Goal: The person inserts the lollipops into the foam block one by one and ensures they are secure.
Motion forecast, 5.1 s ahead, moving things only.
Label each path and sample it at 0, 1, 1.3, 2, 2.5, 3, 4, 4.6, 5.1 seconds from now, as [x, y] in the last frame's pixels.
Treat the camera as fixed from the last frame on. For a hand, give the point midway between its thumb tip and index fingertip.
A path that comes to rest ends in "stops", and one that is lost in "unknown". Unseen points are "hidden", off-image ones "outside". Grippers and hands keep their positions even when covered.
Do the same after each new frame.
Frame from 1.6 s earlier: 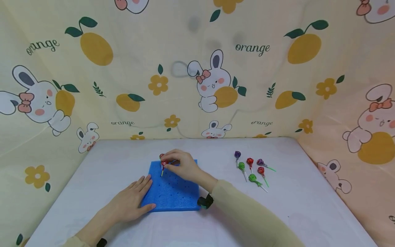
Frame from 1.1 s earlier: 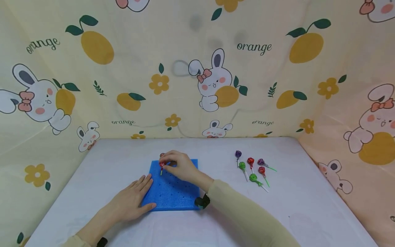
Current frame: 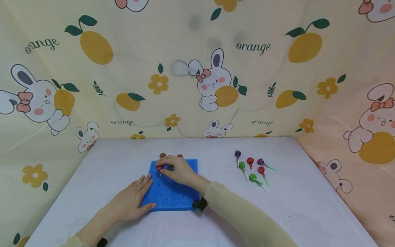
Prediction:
green lollipop: [253, 178] [253, 178] [253, 178] [253, 178] [253, 178] [253, 178] [253, 177] [257, 174] [255, 170]
right hand: [162, 168] [170, 165] [180, 162] [212, 159] [242, 163] [256, 173] [255, 178] [258, 175] [256, 170]

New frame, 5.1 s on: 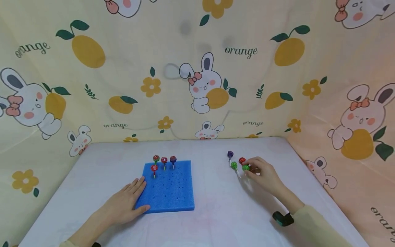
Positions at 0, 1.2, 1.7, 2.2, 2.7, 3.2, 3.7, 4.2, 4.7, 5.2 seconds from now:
green lollipop: [246, 168] [209, 161] [191, 162] [176, 164] [166, 166] [165, 166] [165, 167] stops
right hand: [247, 168] [210, 161] [193, 162] [178, 163] [169, 165] [168, 165] stops

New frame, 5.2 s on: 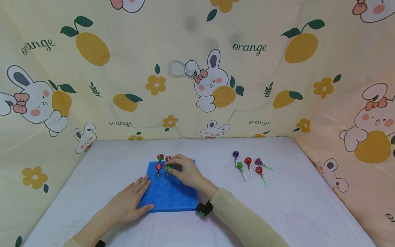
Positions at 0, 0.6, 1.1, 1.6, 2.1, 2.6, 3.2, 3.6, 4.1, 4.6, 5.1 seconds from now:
right hand: [170, 167] [170, 167] [173, 165] [189, 160] [214, 157] [243, 159] [261, 165] [262, 168] [261, 169] [261, 169] [262, 166]

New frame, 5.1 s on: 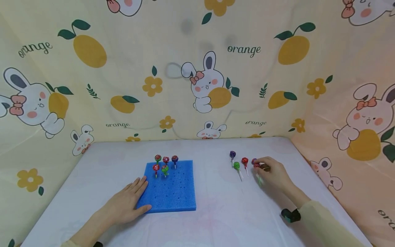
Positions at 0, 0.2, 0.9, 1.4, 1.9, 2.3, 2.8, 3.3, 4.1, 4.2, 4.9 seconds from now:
red lollipop with green stick: [256, 166] [254, 166] [242, 163] [228, 160] [214, 159] [202, 160] [190, 161] [179, 164] [176, 166] stops
right hand: [258, 166] [256, 165] [244, 162] [231, 159] [215, 159] [204, 159] [192, 161] [181, 163] [178, 165] stops

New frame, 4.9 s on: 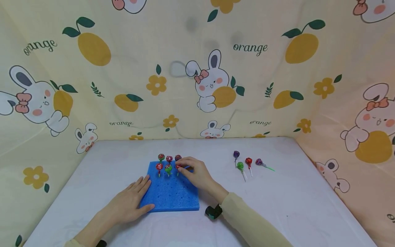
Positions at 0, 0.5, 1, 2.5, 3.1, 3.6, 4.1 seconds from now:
right hand: [181, 166] [180, 167] [182, 165] [237, 158] [245, 163] [242, 166] [242, 166]

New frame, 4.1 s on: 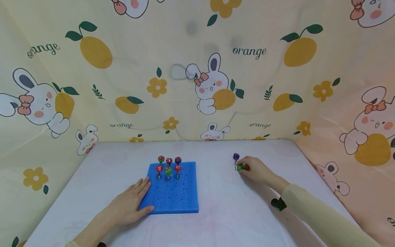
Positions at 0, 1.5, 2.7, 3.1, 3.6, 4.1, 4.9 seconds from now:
green lollipop: [240, 167] [223, 163] [186, 170] [176, 172] [165, 177] [158, 179] [157, 180]
right hand: [242, 168] [226, 161] [189, 170] [178, 172] [167, 176] [162, 179] [160, 180]

